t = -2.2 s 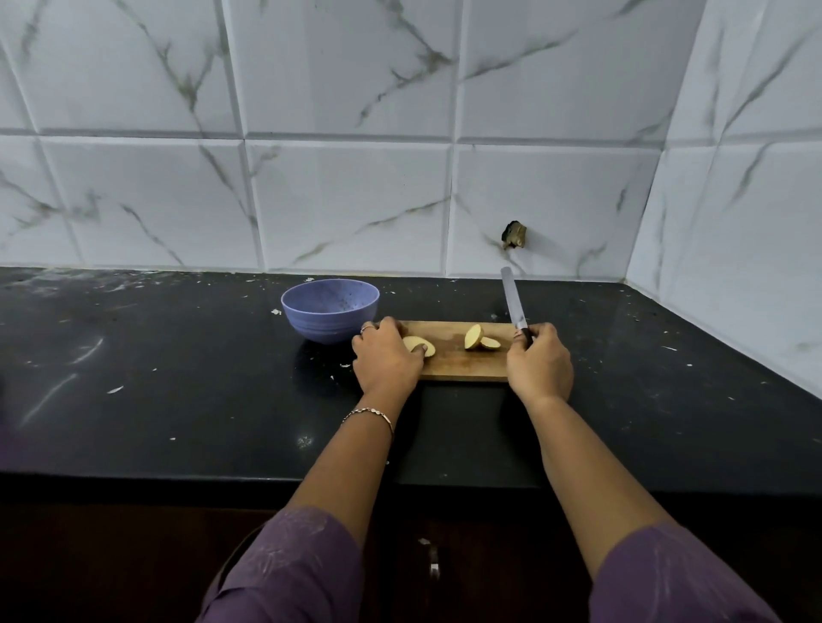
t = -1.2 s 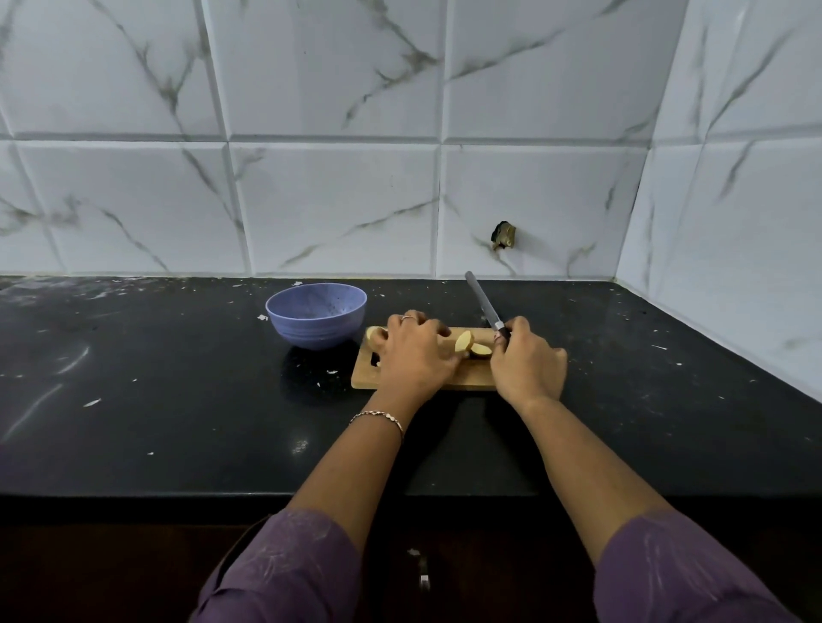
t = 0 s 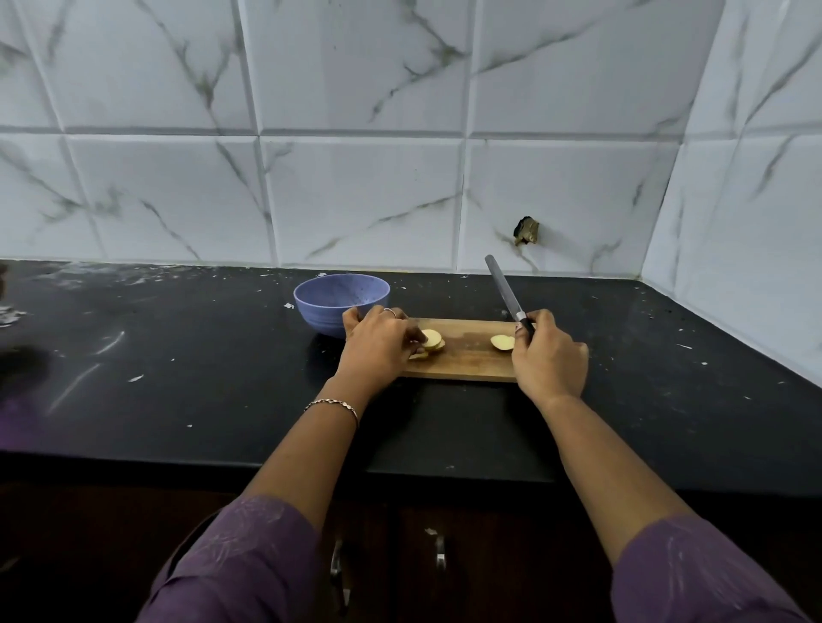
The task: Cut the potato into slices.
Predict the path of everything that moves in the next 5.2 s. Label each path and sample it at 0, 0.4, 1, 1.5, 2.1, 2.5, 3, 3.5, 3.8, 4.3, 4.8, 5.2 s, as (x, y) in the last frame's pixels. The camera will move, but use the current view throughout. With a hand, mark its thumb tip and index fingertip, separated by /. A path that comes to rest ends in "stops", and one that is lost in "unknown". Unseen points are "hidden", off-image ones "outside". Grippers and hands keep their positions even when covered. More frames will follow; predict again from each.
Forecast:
kitchen knife with black handle: (511, 299) (515, 295) (511, 289) (491, 289) (477, 293) (471, 300) (473, 308) (466, 306) (470, 305) (461, 308) stops
rounded potato end piece: (502, 342) (502, 342) (485, 324) (470, 310) (465, 310) (459, 313) (458, 314) (463, 316) (469, 318) (469, 318) (471, 316) (474, 314)
left hand: (416, 339)/(424, 331) (480, 332)/(475, 318) (487, 320)/(489, 325) (463, 310)/(467, 305) (462, 313)/(467, 301) (456, 313)/(465, 310) (453, 312)/(462, 308) (464, 312)/(473, 312) (462, 318)/(478, 315) (465, 315)/(480, 314) (466, 310)/(478, 312) (469, 307)/(481, 310)
right hand: (525, 324)/(530, 319) (528, 320)/(533, 319) (526, 318)/(526, 314) (506, 317)/(502, 288) (496, 325)/(493, 292) (488, 329)/(484, 297) (485, 338)/(484, 310) (481, 340)/(478, 312) (484, 338)/(483, 313) (479, 344)/(476, 322) (479, 345)/(476, 321) (480, 344)/(477, 329)

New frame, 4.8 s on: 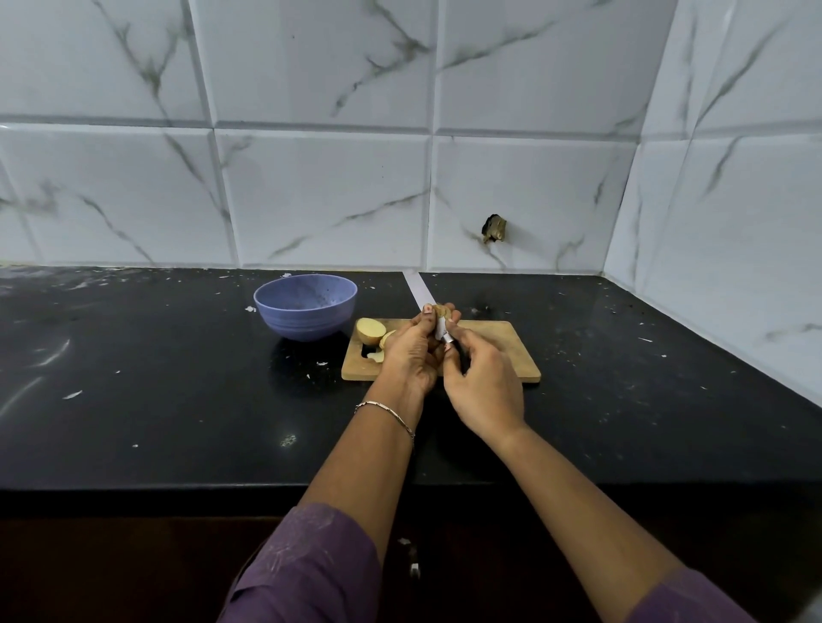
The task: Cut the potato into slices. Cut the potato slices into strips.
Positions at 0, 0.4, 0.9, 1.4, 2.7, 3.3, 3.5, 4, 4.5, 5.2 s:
kitchen knife with black handle: (430, 307) (432, 304) (429, 309) (438, 308) (475, 310) (488, 311) (483, 316) (485, 339) (478, 346) (470, 342)
rounded potato end piece: (441, 316) (444, 314) (442, 316) (450, 313) hidden hidden hidden hidden (422, 336) (422, 336)
left hand: (436, 310)/(448, 312) (439, 306)/(451, 310) (440, 305)/(445, 309) (439, 300)/(449, 311) (425, 319)/(434, 308) (462, 330)/(465, 328) (458, 331)/(454, 328) (470, 346)/(463, 353) (469, 357)/(462, 355) (470, 357)/(459, 362)
right hand: (449, 345)/(446, 321) (450, 345)/(447, 329) (448, 348)/(446, 332) (454, 342)/(452, 329) (495, 327)/(492, 327) (507, 329)/(505, 328) (501, 337)/(501, 335) (501, 359)/(492, 345) (494, 365)/(486, 348) (490, 372)/(481, 368)

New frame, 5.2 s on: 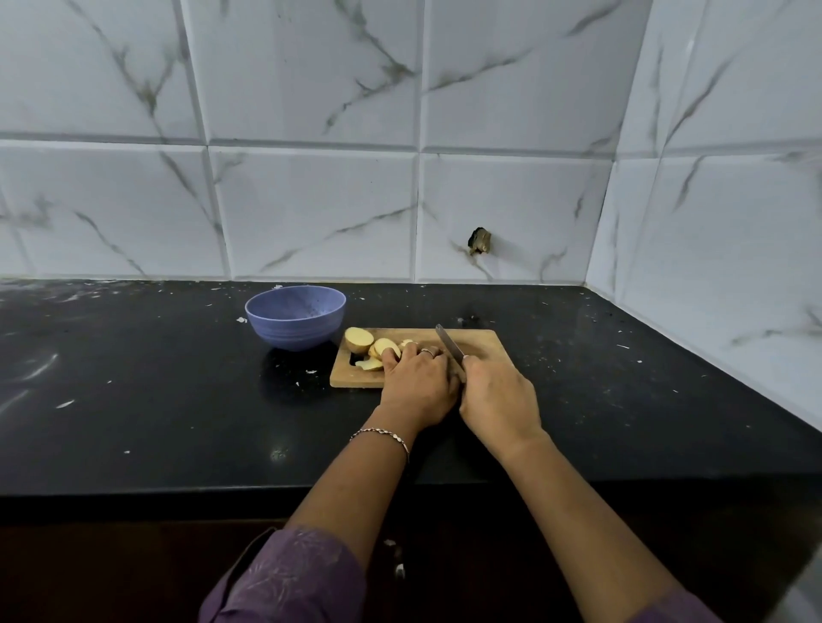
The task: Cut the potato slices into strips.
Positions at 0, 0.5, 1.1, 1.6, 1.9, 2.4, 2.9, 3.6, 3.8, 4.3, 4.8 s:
kitchen knife with black handle: (453, 349) (450, 349) (450, 355) (451, 352) (458, 345) (448, 355) (444, 351) (447, 358) (456, 363) (471, 354) (478, 322)
left hand: (454, 364)/(444, 369) (449, 368)/(447, 359) (446, 374)/(445, 360) (450, 367)/(446, 357) (452, 368)/(440, 364) (453, 366)/(440, 368) (436, 374)/(439, 358) (441, 369)/(439, 363) (445, 366)/(441, 362) (448, 366)/(441, 356) (448, 349)/(440, 342)
right hand: (472, 378)/(464, 374) (468, 373)/(456, 367) (465, 374)/(455, 370) (467, 370)/(457, 371) (474, 375)/(466, 366) (467, 378)/(456, 378) (459, 378)/(448, 366) (466, 389)/(454, 377) (477, 385)/(469, 380) (492, 368)/(483, 354) (487, 346)/(490, 327)

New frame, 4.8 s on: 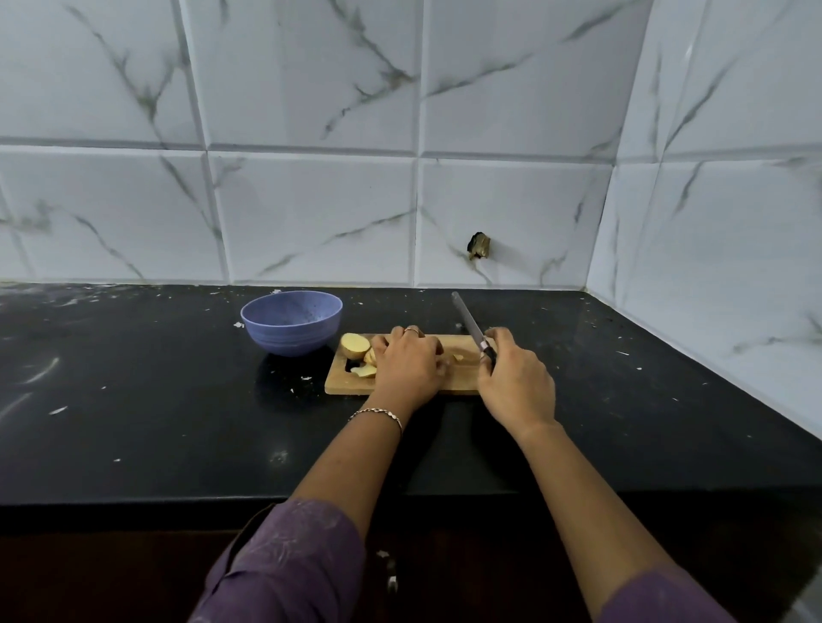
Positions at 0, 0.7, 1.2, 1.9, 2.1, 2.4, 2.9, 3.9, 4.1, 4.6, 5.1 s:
kitchen knife with black handle: (474, 329) (481, 330) (469, 351) (467, 362) (465, 364) (454, 355) (454, 362) (471, 357) stops
left hand: (444, 355)/(437, 348) (464, 347)/(451, 347) (448, 349)/(448, 349) (448, 366)/(455, 360) (448, 365)/(454, 362) (449, 369)/(453, 371) (449, 370)/(454, 371) (424, 360)/(411, 350) (432, 357)/(424, 350) (440, 360)/(444, 356) (445, 355)/(445, 354)
right hand: (483, 353)/(486, 334) (493, 356)/(496, 343) (485, 372)/(480, 363) (480, 384)/(475, 365) (481, 387)/(474, 378) (466, 389)/(462, 386) (476, 385)/(463, 381) (496, 384)/(484, 371) (497, 379)/(482, 359) (488, 383)/(480, 365) (488, 383)/(483, 365)

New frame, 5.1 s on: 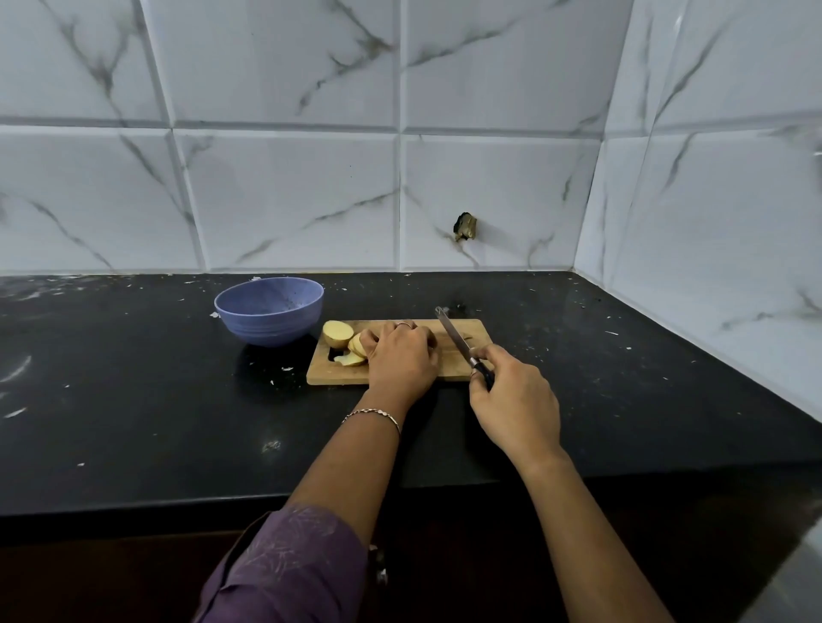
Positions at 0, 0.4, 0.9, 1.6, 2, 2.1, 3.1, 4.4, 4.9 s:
kitchen knife with black handle: (461, 343) (460, 343) (456, 348) (446, 350) (450, 350) (449, 350) (449, 348) (457, 340) (440, 349)
left hand: (432, 341)/(432, 339) (442, 341)/(436, 335) (437, 342)/(433, 341) (434, 340)/(435, 340) (434, 343)/(437, 340) (433, 342)/(438, 342) (402, 341)/(411, 324) (425, 340)/(427, 342) (419, 344)/(414, 342)
right hand: (477, 368)/(472, 349) (477, 370)/(471, 349) (472, 371)/(467, 347) (464, 376)/(456, 371) (468, 373)/(460, 364) (469, 374)/(461, 368) (470, 375)/(463, 358) (479, 367)/(467, 354) (458, 374)/(451, 355)

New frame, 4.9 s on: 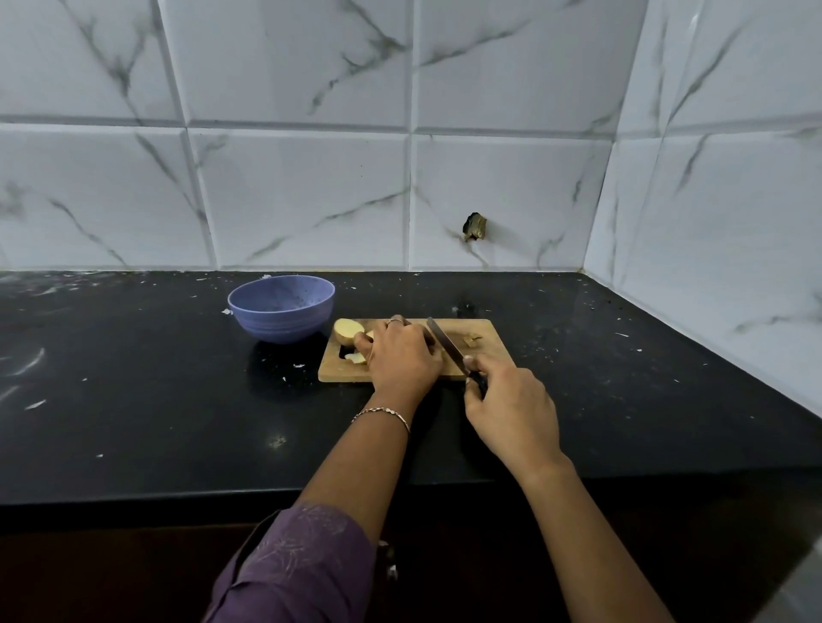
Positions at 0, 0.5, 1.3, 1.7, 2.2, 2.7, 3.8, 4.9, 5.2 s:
kitchen knife with black handle: (451, 348) (449, 350) (443, 346) (451, 350) (460, 344) (434, 340) (437, 343) (453, 339) (451, 347)
rounded potato end piece: hidden hidden hidden hidden (402, 336) (402, 336) (402, 336) (437, 348) (438, 350)
left hand: (429, 343)/(424, 341) (434, 340)/(436, 343) (430, 347)/(432, 356) (412, 349)/(414, 341) (390, 351)/(392, 320) (336, 349)/(338, 323) (382, 336)/(371, 322) (439, 345)/(421, 345) (429, 348)/(427, 348)
right hand: (469, 373)/(462, 355) (466, 374)/(459, 367) (471, 368)/(453, 363) (473, 374)/(466, 355) (487, 363)/(479, 356) (451, 367)/(448, 359) (453, 365)/(450, 347) (469, 366)/(466, 355) (467, 372)/(462, 356)

